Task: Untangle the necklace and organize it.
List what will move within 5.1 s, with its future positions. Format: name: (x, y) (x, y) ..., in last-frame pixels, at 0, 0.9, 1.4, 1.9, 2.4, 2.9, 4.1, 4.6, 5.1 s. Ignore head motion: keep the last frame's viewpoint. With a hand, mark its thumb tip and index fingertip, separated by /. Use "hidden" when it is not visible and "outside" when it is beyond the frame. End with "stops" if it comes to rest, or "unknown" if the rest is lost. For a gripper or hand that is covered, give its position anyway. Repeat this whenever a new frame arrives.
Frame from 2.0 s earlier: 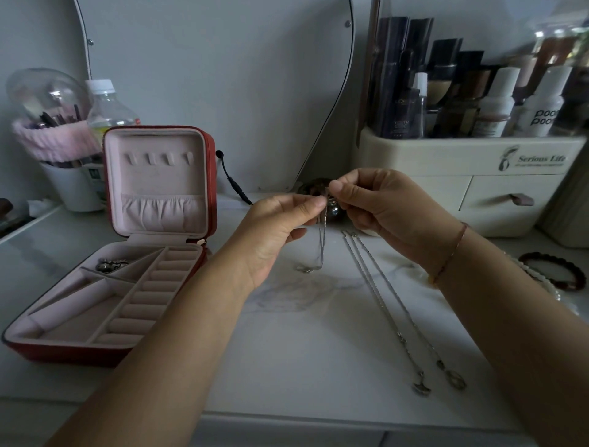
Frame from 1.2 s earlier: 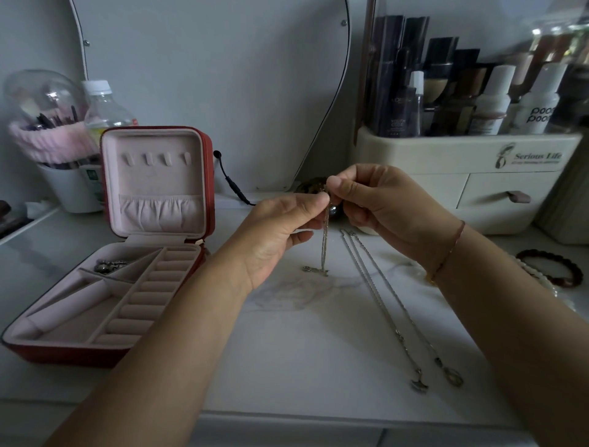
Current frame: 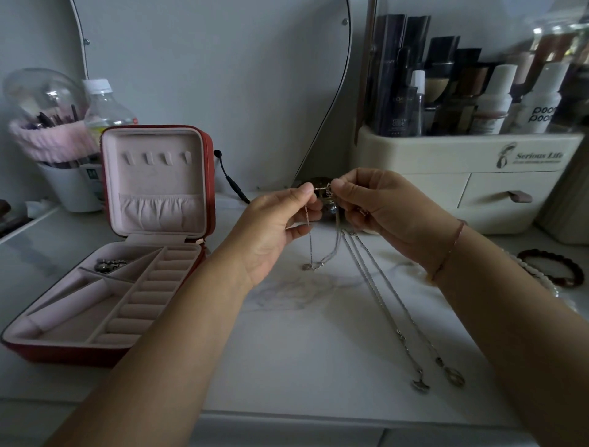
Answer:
tangled gold and silver necklaces: (324, 226) (313, 230) (316, 227) (302, 216) (315, 206) (297, 198) (328, 225) (321, 236) (305, 232)
left hand: (309, 187)/(315, 197) (313, 191)/(313, 203) (318, 199)/(315, 197) (310, 188)/(309, 196) (315, 217)/(317, 220) (272, 191)/(276, 196) (310, 196)/(317, 203) (308, 189)/(312, 189) (294, 175)/(302, 186)
right hand: (331, 184)/(335, 194) (323, 186)/(328, 199) (328, 184)/(333, 195) (325, 182)/(336, 197) (359, 151)/(361, 168) (343, 169)/(345, 184) (329, 179)/(339, 195) (324, 189)/(324, 197) (319, 200)/(319, 211)

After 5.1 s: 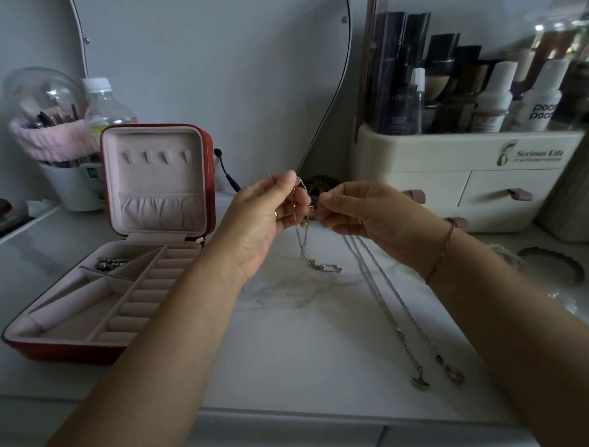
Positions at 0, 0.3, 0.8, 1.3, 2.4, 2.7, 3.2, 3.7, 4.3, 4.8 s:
tangled gold and silver necklaces: (305, 230) (306, 231) (312, 232) (323, 228) (326, 214) (319, 240) (317, 238) (329, 219) (326, 239) (322, 236)
left hand: (294, 173)/(302, 184) (301, 175)/(309, 186) (299, 181)/(299, 196) (312, 185)/(306, 206) (250, 192)/(260, 208) (286, 191)/(295, 208) (327, 211)/(332, 209) (291, 177)/(287, 194) (333, 205)/(338, 199) (323, 199)/(326, 203)
right hand: (319, 199)/(319, 209) (310, 213)/(308, 203) (325, 196)/(323, 200) (336, 170)/(327, 181) (331, 173)/(341, 175) (316, 205)/(309, 200) (326, 191)/(318, 182) (338, 181)/(333, 174) (323, 187)/(322, 179) (323, 186)/(323, 180)

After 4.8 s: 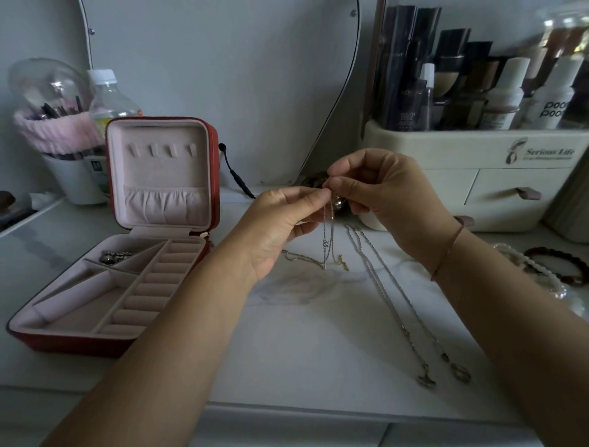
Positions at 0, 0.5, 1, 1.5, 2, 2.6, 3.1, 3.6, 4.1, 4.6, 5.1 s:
tangled gold and silver necklaces: (328, 232) (313, 225) (310, 220) (310, 216) (284, 208) (277, 205) (309, 242) (311, 242) (317, 244) (321, 242) (321, 247)
left hand: (330, 194)/(333, 199) (315, 181)/(323, 184) (307, 174)/(312, 175) (305, 172)/(311, 174) (265, 161)/(273, 163) (264, 157)/(274, 158) (318, 184)/(328, 187) (312, 179)/(319, 184) (314, 178)/(325, 190) (317, 183)/(327, 190) (322, 192)/(333, 197)
right hand: (330, 182)/(330, 175) (325, 202)/(318, 206) (343, 175)/(329, 182) (352, 162)/(348, 164) (349, 168)/(358, 195) (365, 156)/(381, 186) (322, 217)/(321, 210) (327, 209)/(322, 209) (333, 192)/(329, 195) (328, 193)/(317, 205) (334, 199)/(323, 198)

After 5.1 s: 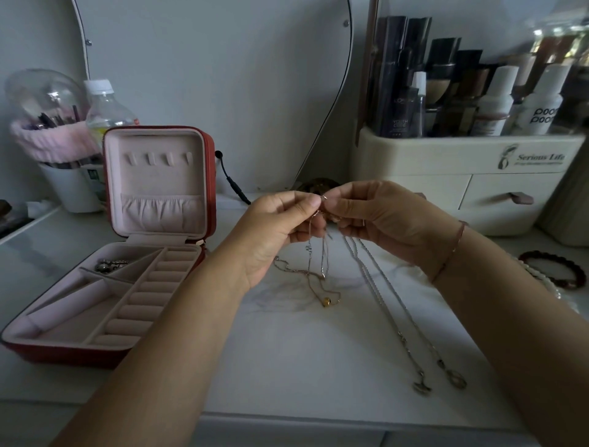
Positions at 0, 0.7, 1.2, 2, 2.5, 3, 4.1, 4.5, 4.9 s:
tangled gold and silver necklaces: (317, 253) (310, 255) (319, 255) (322, 256) (322, 255) (320, 249) (310, 185) (321, 199) (315, 242)
left hand: (317, 199)/(327, 204) (316, 192)/(318, 195) (318, 210)/(323, 207) (325, 212)/(324, 210) (312, 208)/(314, 209) (282, 196)/(283, 203) (266, 197)/(260, 201) (292, 201)/(287, 206) (280, 174)/(292, 185)
right hand: (328, 206)/(318, 205) (307, 232)/(306, 232) (326, 200)/(321, 206) (325, 201)/(325, 198) (325, 200)/(324, 197) (328, 213)/(317, 218) (370, 145)/(322, 134) (376, 140)/(358, 138) (333, 194)/(310, 188)

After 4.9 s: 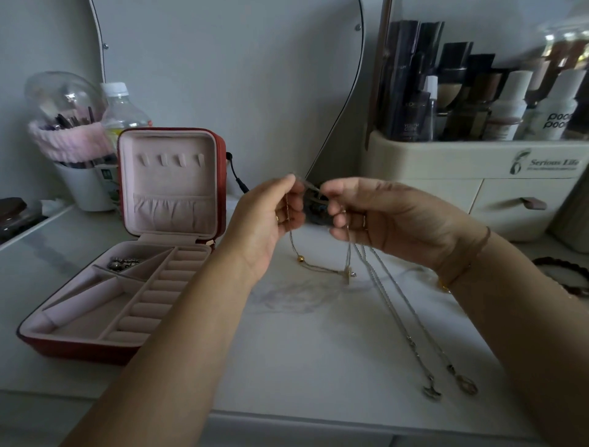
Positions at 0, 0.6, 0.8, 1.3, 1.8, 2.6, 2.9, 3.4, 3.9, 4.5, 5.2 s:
tangled gold and silver necklaces: (324, 244) (298, 228) (303, 237) (325, 243) (322, 249) (319, 243) (322, 248) (323, 241) (322, 242) (320, 236) (326, 251)
left hand: (290, 176)/(302, 188) (238, 171)/(246, 179) (238, 188)/(246, 193) (287, 223)/(284, 235) (330, 210)/(336, 214) (310, 198)/(319, 207) (320, 201)/(325, 213) (318, 202)/(320, 213) (287, 173)/(294, 187) (293, 176)/(296, 189) (316, 187)/(315, 197)
right hand: (344, 197)/(320, 191) (332, 262)/(323, 258) (340, 248)/(331, 244) (341, 205)/(333, 193) (341, 208)/(336, 193) (342, 207)/(329, 204) (342, 207)/(338, 196) (352, 188)/(349, 182) (329, 233)/(327, 243) (348, 193)/(340, 203) (325, 227)/(325, 229)

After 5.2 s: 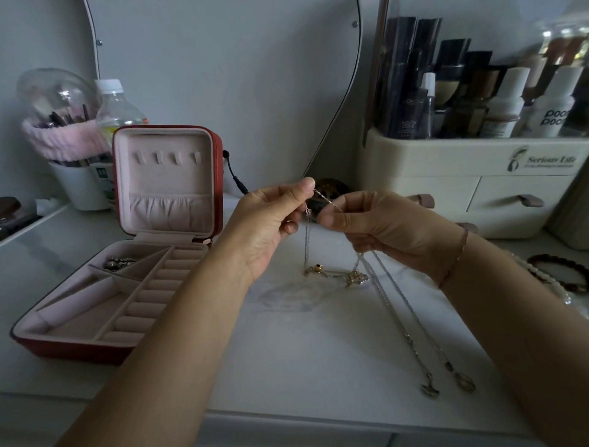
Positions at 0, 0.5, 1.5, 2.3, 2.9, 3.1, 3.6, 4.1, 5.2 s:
left hand: (313, 185)/(313, 195) (313, 190)/(313, 192) (309, 192)/(309, 186) (315, 193)/(315, 189) (320, 195)/(317, 187) (321, 196)/(318, 187) (331, 207)/(330, 197) (315, 191)/(314, 185) (320, 189)/(311, 176)
right hand: (323, 224)/(323, 227) (326, 217)/(322, 220) (330, 203)/(323, 220) (338, 197)/(337, 206) (327, 214)/(319, 222) (329, 210)/(328, 214) (342, 208)/(345, 207) (338, 205)/(351, 208) (322, 207)/(311, 216)

